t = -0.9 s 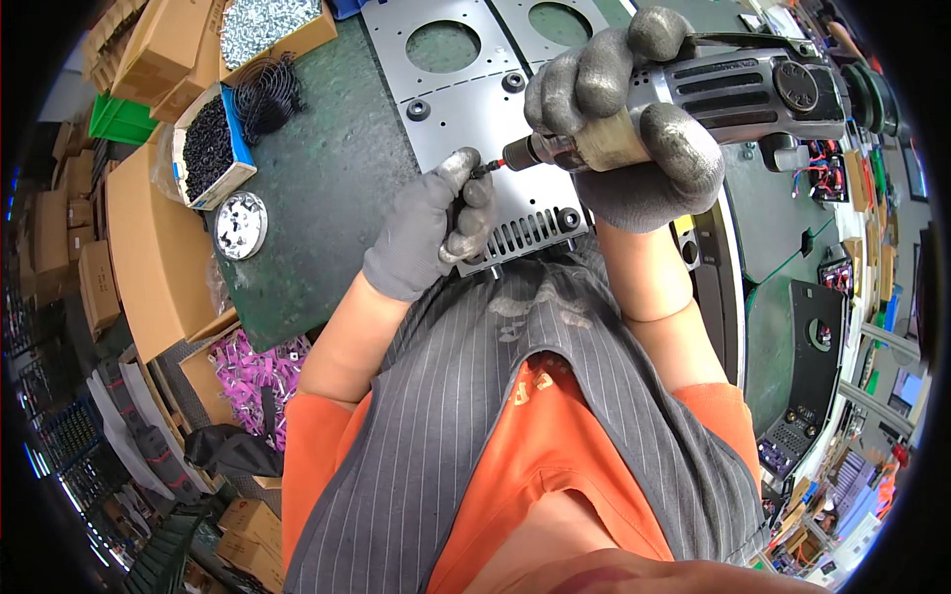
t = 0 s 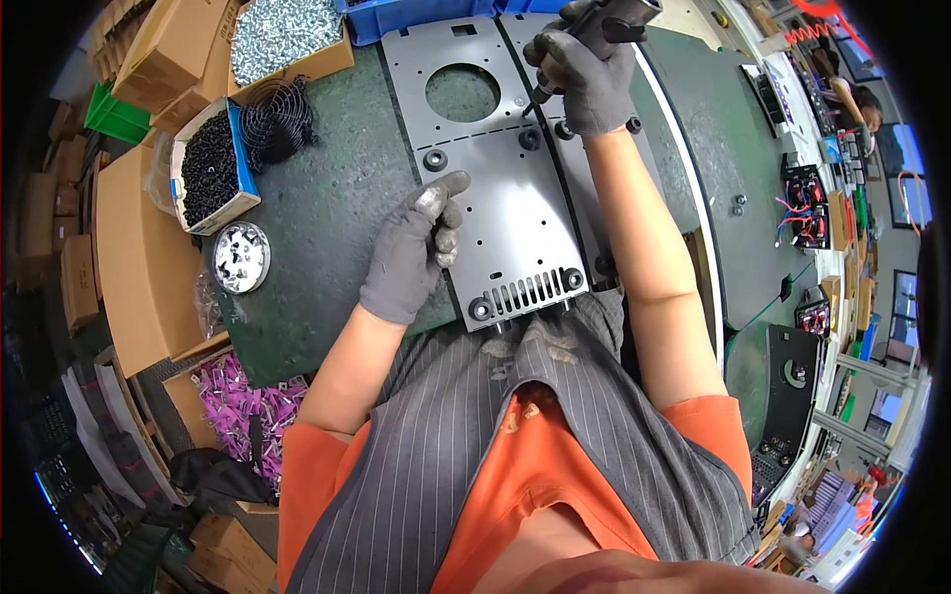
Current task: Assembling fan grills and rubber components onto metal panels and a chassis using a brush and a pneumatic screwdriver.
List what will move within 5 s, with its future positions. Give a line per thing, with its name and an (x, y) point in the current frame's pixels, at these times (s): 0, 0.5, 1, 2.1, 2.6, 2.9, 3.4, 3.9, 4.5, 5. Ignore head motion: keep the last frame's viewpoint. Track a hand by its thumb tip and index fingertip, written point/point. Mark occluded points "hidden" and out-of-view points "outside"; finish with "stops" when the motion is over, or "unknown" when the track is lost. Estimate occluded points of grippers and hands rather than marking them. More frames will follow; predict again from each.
pneumatic screwdriver: (594, 33) (582, 32) (562, 33) (696, 182) (680, 162) (679, 159) stops
small black screw: (526, 113) (525, 114) (532, 111) (565, 219) (556, 214) (555, 220) (549, 211) stops
left hand: (438, 190)/(465, 182) (441, 202)/(469, 186) (444, 205)/(461, 187) (552, 216)/(578, 229) (441, 95)/(432, 55) (452, 127)/(462, 99) (443, 115)/(430, 72) (443, 105)/(438, 70) (446, 83)/(404, 50) (426, 61)/(398, 51)
right hand: (562, 34)/(582, 11) (554, 34)/(571, 12) (536, 43)/(546, 19) (723, 189)/(717, 156) (711, 154)/(702, 129) (709, 153)/(698, 132) (700, 151)/(690, 135) (699, 151)/(689, 138) (700, 155)/(685, 137) (704, 162)/(679, 120)

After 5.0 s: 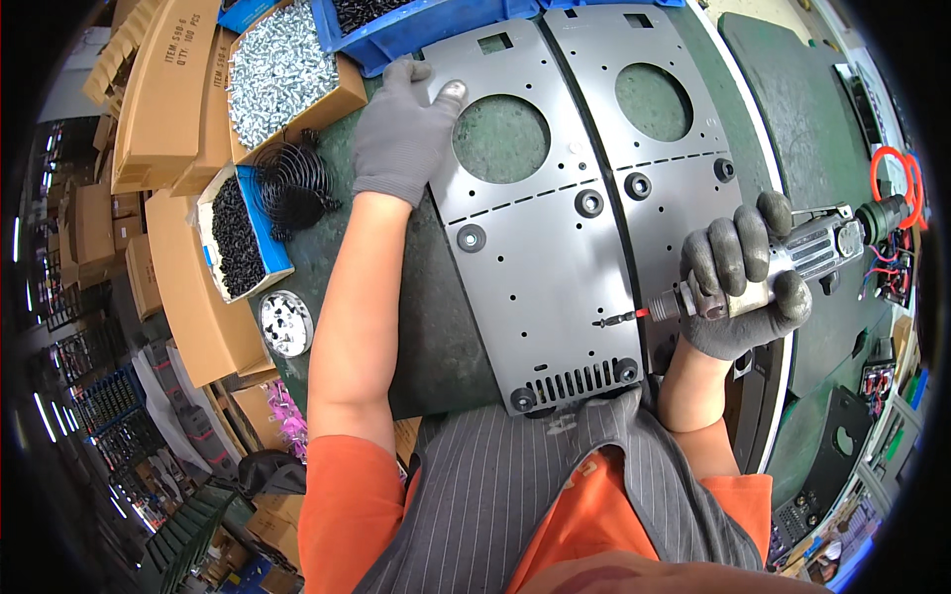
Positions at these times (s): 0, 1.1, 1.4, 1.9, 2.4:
pneumatic screwdriver: (767, 267) (820, 132) (805, 123) (819, 139) (849, 282)
small black screw: (599, 324) (728, 141) (727, 142) (717, 146) (673, 262)
left hand: (454, 86)/(421, 72) (417, 97)/(417, 85) (421, 95)/(418, 84) (424, 91)/(420, 82) (595, 207)/(609, 183)
right hand: (800, 289)/(781, 211) (845, 116)/(841, 95) (833, 107)/(824, 70) (835, 116)/(834, 80) (887, 302)/(902, 226)

